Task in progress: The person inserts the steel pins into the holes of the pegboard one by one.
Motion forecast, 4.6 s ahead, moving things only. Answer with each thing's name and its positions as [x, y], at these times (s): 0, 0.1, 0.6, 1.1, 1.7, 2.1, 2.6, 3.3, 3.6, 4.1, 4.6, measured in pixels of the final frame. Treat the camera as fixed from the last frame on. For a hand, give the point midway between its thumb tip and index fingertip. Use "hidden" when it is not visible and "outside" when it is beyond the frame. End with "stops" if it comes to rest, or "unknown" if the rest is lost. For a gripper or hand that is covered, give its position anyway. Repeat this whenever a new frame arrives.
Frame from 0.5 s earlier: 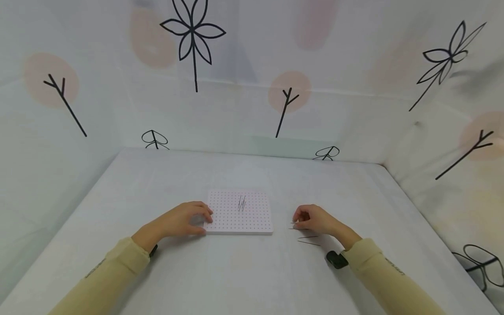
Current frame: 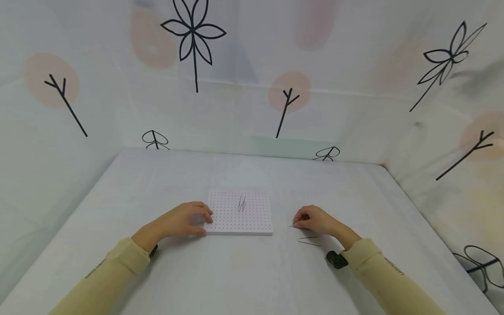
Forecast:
thin steel pin: [298, 223] [298, 223] [298, 215] [290, 210] [281, 210] [272, 204] [259, 202] [248, 201] stops
right hand: [302, 225] [302, 225] [303, 215] [297, 211] [288, 205] [280, 200] [268, 198] [258, 197] [257, 197] [257, 199] [257, 201]

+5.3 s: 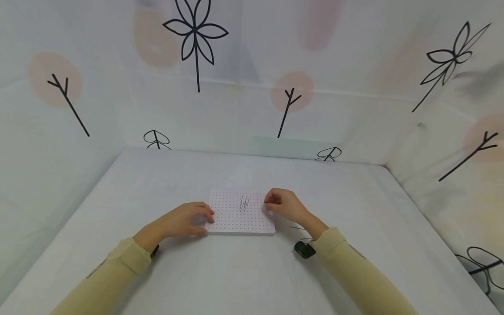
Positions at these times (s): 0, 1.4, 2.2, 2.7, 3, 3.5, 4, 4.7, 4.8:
thin steel pin: [298, 227] [298, 227] [298, 229] [296, 221] [293, 215] [285, 208] [276, 205] [262, 206] [260, 206]
right hand: [272, 206] [297, 218] [301, 230] [302, 223] [301, 218] [292, 212] [283, 207] [271, 204] [269, 204]

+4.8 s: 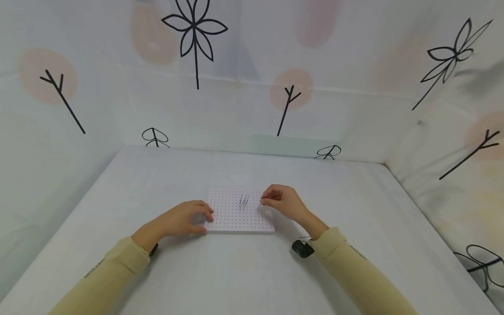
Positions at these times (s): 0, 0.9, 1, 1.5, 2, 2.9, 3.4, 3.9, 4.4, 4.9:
thin steel pin: [260, 204] [251, 202] [250, 202] [250, 203] [247, 204] [248, 204] hidden hidden hidden hidden
right hand: [269, 202] [259, 201] [259, 201] [260, 202] [256, 204] [266, 207] [279, 212] [287, 216] [296, 220] [305, 227]

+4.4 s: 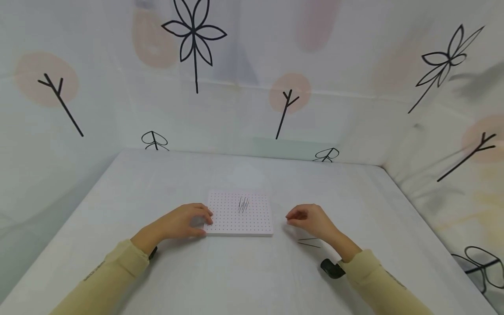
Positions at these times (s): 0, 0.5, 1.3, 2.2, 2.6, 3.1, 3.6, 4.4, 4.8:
thin steel pin: [308, 239] [308, 239] [304, 239] [303, 233] [300, 226] [296, 220] [285, 217] [269, 213] [264, 211]
right hand: [295, 223] [303, 229] [311, 241] [310, 234] [307, 229] [302, 223] [293, 217] [278, 210] [272, 209]

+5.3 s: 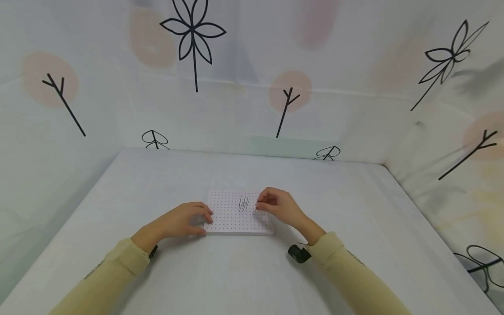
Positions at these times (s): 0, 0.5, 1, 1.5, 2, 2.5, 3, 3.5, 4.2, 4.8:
right hand: [265, 205] [259, 205] [256, 207] [255, 208] [263, 208] [271, 210] [280, 213] [291, 220] [304, 237] [309, 246]

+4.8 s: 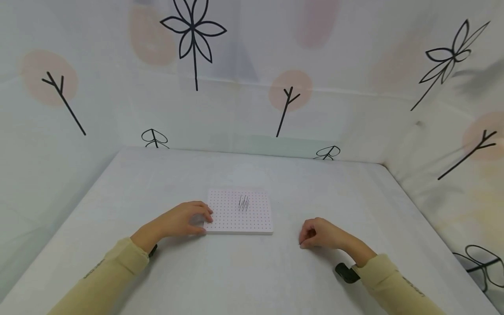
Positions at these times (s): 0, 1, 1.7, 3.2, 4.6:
thin steel pin: [306, 243] [290, 220] [276, 208] [250, 200] [248, 203]
right hand: [309, 246] [298, 223] [283, 208] [259, 198] [257, 202]

